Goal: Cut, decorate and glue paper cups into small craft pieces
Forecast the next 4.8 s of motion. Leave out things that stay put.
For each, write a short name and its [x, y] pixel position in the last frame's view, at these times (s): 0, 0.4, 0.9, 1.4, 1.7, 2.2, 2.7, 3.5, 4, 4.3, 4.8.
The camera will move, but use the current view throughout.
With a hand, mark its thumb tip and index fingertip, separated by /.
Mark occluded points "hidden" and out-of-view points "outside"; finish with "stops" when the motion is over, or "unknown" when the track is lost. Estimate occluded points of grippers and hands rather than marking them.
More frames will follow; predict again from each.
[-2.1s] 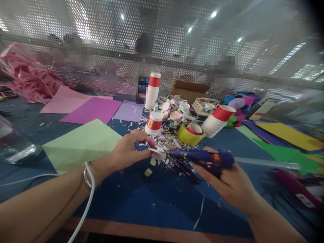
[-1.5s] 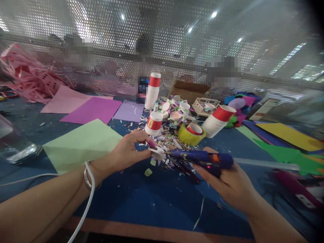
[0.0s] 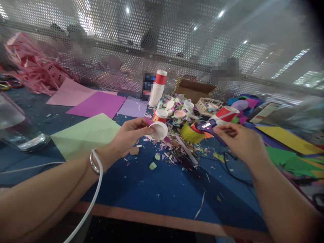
white paper cup base with purple tabs: [158, 131] [154, 127] [152, 124] [153, 130] [152, 139] [154, 148] [154, 150] [148, 137] [147, 139] [151, 140] [156, 142]
small light green paper piece: [157, 157] [157, 157] [156, 156] [162, 150] [169, 151] [162, 155] [163, 158] [157, 142] [156, 144] [160, 145] [161, 153]
small light green paper piece: [153, 165] [153, 165] [153, 165] [153, 165] [153, 165] [153, 165] [153, 165] [153, 165] [154, 166] [160, 164] [172, 159]
left hand: [156, 129]/[154, 128] [151, 124]/[149, 126] [149, 122]/[145, 124] [149, 126]/[146, 130] [151, 133]/[150, 136] [156, 143]/[154, 145] [157, 145]/[151, 146] [150, 132]/[147, 134] [150, 134]/[149, 135] [148, 135]/[147, 133] [153, 138]/[153, 137]
right hand: [212, 129]/[216, 131] [170, 154]/[169, 156] [156, 159]/[157, 155] [168, 154]/[163, 153] [175, 157]/[171, 153] [171, 161]/[165, 157] [169, 162]/[164, 157] [156, 170]/[149, 164] [155, 168]/[152, 166] [160, 168]/[158, 170] [174, 157]/[174, 159]

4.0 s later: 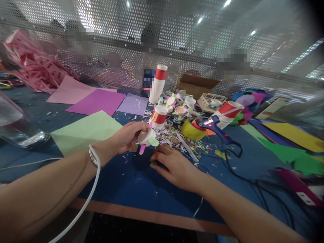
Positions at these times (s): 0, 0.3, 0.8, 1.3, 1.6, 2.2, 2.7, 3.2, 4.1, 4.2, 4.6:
white paper cup base with purple tabs: [145, 136] [149, 137] [154, 139] [153, 151] [153, 156] [153, 159] [154, 162] [153, 164] [153, 163] [154, 160] [158, 149]
small light green paper piece: [154, 142] [158, 142] [160, 151] [161, 161] [161, 167] [161, 172] [161, 176] [160, 178] [162, 176] [163, 174] [171, 157]
small light green paper piece: [152, 164] [158, 162] [170, 157] [169, 156] [166, 158] [164, 158] [164, 161] [163, 163] [164, 163] [165, 161] [169, 146]
left hand: [149, 131]/[147, 133] [146, 132]/[145, 131] [151, 136]/[152, 134] [153, 144]/[154, 143] [155, 148]/[157, 148] [156, 150]/[157, 152] [156, 154]/[158, 155] [157, 157]/[157, 157] [158, 157]/[157, 156] [158, 155]/[157, 154] [160, 146]/[156, 143]
right hand: [153, 165]/[151, 164] [158, 166]/[157, 168] [172, 155]/[172, 157] [169, 158]/[173, 148] [166, 161]/[169, 159] [165, 163]/[166, 156] [164, 167]/[166, 160] [163, 169]/[163, 158] [163, 170]/[164, 158] [164, 168]/[165, 155] [173, 149]/[172, 141]

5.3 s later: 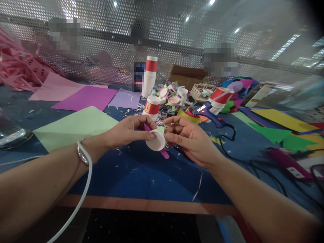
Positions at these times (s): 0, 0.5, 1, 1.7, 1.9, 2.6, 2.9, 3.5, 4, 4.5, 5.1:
white paper cup base with purple tabs: [155, 140] [157, 140] [158, 145] [156, 137] [156, 137] [155, 135] [155, 134] [149, 124] [153, 125] stops
left hand: [158, 136]/[154, 132] [158, 138]/[156, 127] [159, 143]/[160, 138] [161, 132]/[158, 129] [161, 131]/[157, 128] [159, 128]/[155, 121] [158, 126]/[155, 117] [150, 120]/[146, 114] [155, 123]/[149, 116] stops
right hand: [166, 134]/[165, 123] [166, 131]/[164, 126] [164, 134]/[166, 137] [166, 131]/[165, 132] [166, 131]/[164, 131] [165, 129]/[162, 129] [167, 127]/[163, 127] [160, 135]/[160, 133] [158, 136]/[158, 132] [162, 134]/[160, 131] [163, 133]/[161, 132]

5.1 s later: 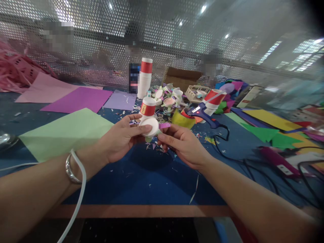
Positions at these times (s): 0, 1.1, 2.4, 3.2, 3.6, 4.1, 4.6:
white paper cup base with purple tabs: [149, 127] [150, 127] [153, 147] [153, 147] [145, 153] [145, 153] [149, 152]
left hand: [153, 126]/[146, 116] [158, 133]/[145, 115] [161, 146]/[153, 142] [161, 143]/[154, 141] [155, 148]/[147, 146] [148, 163]/[145, 149] [147, 135]/[142, 138]
right hand: [158, 135]/[156, 134] [157, 137]/[158, 135] [160, 133]/[161, 135] [163, 129]/[162, 132] [169, 124]/[168, 127] [165, 129]/[165, 131] [163, 132]/[164, 136]

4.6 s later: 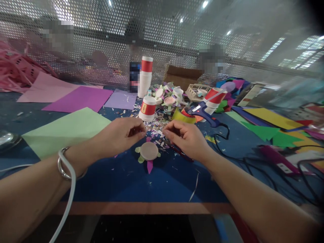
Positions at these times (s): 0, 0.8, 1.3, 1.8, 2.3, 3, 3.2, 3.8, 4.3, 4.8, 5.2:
white pen: hidden hidden hidden hidden hidden [180, 134] [180, 134] [177, 131] [178, 132] [170, 133] [180, 134]
left hand: [147, 134]/[142, 137] [158, 158]/[153, 140] [154, 163]/[150, 146] [150, 155]/[152, 137] [153, 150]/[151, 131] [131, 98]/[127, 102] [132, 91]/[129, 95] [151, 143]/[152, 129] [150, 159]/[151, 141] stops
right hand: [163, 131]/[164, 135] [162, 133]/[163, 136] [162, 136]/[163, 139] [162, 139]/[161, 141] [166, 131]/[166, 132] [177, 121]/[176, 121] [179, 120]/[178, 120] [178, 135]/[176, 133] [176, 129]/[168, 128] [168, 132]/[168, 123] [165, 137]/[164, 137]

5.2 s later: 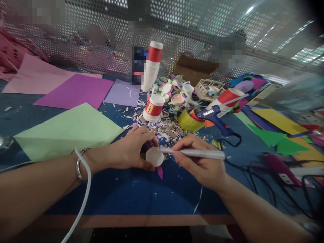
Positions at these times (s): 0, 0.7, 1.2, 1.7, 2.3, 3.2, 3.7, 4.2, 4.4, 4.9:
white pen: [195, 153] [179, 159] [181, 166] [187, 159] [176, 152] [178, 152] [184, 149] [184, 149] [182, 150] [179, 155]
right hand: [175, 151]/[174, 151] [165, 160]/[163, 161] [167, 161]/[162, 159] [172, 154]/[173, 162] [161, 151]/[163, 158] [165, 150]/[166, 157] [171, 147]/[172, 155] [170, 145]/[170, 152] [168, 146]/[167, 152] [164, 152]/[164, 157]

